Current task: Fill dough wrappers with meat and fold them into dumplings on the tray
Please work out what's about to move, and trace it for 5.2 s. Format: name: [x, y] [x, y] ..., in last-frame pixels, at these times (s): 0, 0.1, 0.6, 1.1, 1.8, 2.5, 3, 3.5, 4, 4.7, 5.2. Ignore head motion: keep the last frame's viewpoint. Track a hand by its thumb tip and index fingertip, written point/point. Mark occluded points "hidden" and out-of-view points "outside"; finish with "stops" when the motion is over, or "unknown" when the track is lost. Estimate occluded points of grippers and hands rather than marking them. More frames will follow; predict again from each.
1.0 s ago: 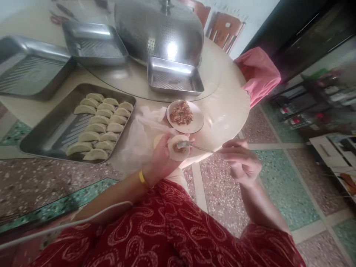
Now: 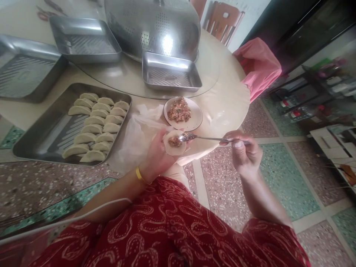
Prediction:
round dumpling wrapper with meat filling: [175, 142] [175, 143] [176, 143] [176, 142] [179, 143] [186, 147] [192, 154] [190, 155] [185, 152] [187, 148] [187, 147]
metal spoon: [206, 138] [206, 139] [206, 139] [198, 149] [194, 127] [195, 119] stops
left hand: [168, 128]/[182, 128] [168, 129]/[182, 128] [172, 128]/[182, 128] [170, 126]/[187, 130] [172, 127]/[189, 128] [181, 130]/[197, 134] [186, 135]/[208, 142] [181, 133]/[205, 140] [176, 130]/[198, 140] [179, 128]/[199, 135] [177, 127]/[201, 134]
right hand: [234, 142]/[230, 140] [231, 143]/[227, 141] [231, 144]/[226, 142] [221, 167]/[214, 167] [213, 129]/[207, 128] [231, 117]/[221, 117] [224, 159]/[208, 142] [217, 159]/[201, 143] [233, 140]/[219, 130] [240, 135]/[228, 126] [208, 166]/[200, 152]

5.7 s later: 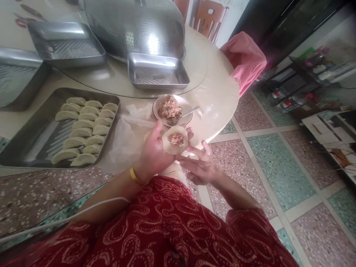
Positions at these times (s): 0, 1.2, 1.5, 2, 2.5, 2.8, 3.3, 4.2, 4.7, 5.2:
left hand: [164, 122]/[187, 123] [165, 123]/[187, 124] [167, 123]/[188, 123] [159, 122]/[182, 120] [157, 121]/[182, 120] [156, 120]/[182, 120] [151, 117]/[177, 117] [161, 121]/[184, 125] [167, 122]/[189, 123] [180, 135]/[188, 133]
right hand: [180, 176]/[175, 169] [213, 110]/[209, 109] [201, 138]/[190, 125] [171, 163]/[162, 148] [172, 170]/[165, 161] [178, 169]/[171, 164] [197, 158]/[186, 151] [185, 153]/[186, 151] [187, 149]/[190, 146] [175, 154]/[177, 159]

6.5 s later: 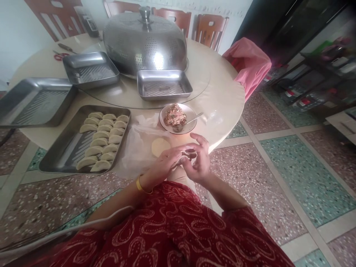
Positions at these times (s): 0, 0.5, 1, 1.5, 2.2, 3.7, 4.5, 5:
round dumpling wrapper with meat filling: [187, 154] [180, 152] [180, 152] [173, 152] [169, 152] [167, 154] [159, 155] [160, 155]
left hand: [187, 154]/[195, 152] [188, 154]/[183, 132] [176, 147]/[179, 138] [165, 149]/[168, 149] [166, 151]/[167, 152] [164, 152]/[168, 155] [158, 152]/[159, 156] [161, 157]/[164, 154]
right hand: [183, 158]/[184, 147] [179, 154]/[177, 142] [183, 152]/[178, 150] [180, 149]/[178, 144] [176, 150]/[172, 148] [170, 157]/[169, 151] [167, 157]/[161, 157] [167, 153]/[163, 150]

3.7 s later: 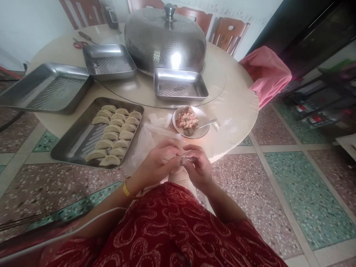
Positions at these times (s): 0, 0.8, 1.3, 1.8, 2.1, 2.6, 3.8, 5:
round dumpling wrapper with meat filling: [181, 159] [173, 159] [175, 159] [175, 158] [174, 159] [173, 159] [172, 156] [183, 154]
left hand: [179, 157]/[182, 160] [172, 155]/[173, 160] [176, 162]/[179, 158] [172, 159]/[174, 156] [169, 159]/[169, 158] [168, 156]/[168, 160] [175, 158]/[175, 153] [181, 149]/[179, 147]
right hand: [183, 161]/[183, 156] [180, 162]/[175, 161] [181, 158]/[178, 154] [178, 159]/[172, 155] [179, 158]/[174, 155] [178, 158]/[173, 156] [180, 152]/[172, 141] [194, 160]/[186, 158]

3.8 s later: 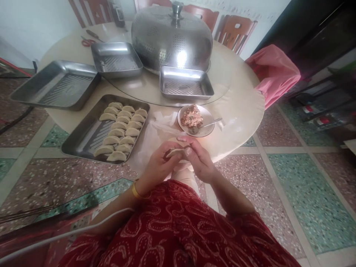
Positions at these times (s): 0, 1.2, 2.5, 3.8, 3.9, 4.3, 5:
round dumpling wrapper with meat filling: [178, 153] [189, 151] [195, 153] [194, 156] [195, 156] [197, 155] [199, 159]
left hand: [181, 155]/[180, 150] [188, 145]/[185, 144] [195, 152]/[191, 151] [195, 155]/[195, 154] [194, 154]/[195, 153] [195, 152]/[194, 150] [196, 151]/[195, 152]
right hand: [186, 149]/[178, 138] [199, 157]/[193, 155] [200, 152]/[195, 150] [202, 150]/[199, 155] [202, 150]/[199, 155] [202, 155]/[198, 151] [203, 158]/[202, 153]

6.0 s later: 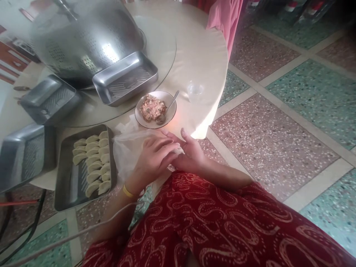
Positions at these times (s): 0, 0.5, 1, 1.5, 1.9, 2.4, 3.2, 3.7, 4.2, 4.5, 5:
left hand: [176, 153]/[180, 147] [184, 153]/[186, 152] [188, 154]/[187, 154] [189, 155]/[189, 147] [186, 150]/[181, 153] [188, 151]/[184, 154] [182, 157]/[183, 151] [181, 160]/[182, 160] [174, 159]/[173, 163] [172, 161]/[171, 162] [172, 162]/[170, 161]
right hand: [182, 124]/[160, 133] [186, 124]/[161, 138] [184, 127]/[167, 137] [186, 129]/[170, 135] [185, 129]/[169, 136] [185, 131]/[170, 138] [188, 130]/[171, 134] [191, 135]/[173, 138] [188, 132]/[171, 136] [188, 133]/[171, 135] [185, 135]/[167, 138]

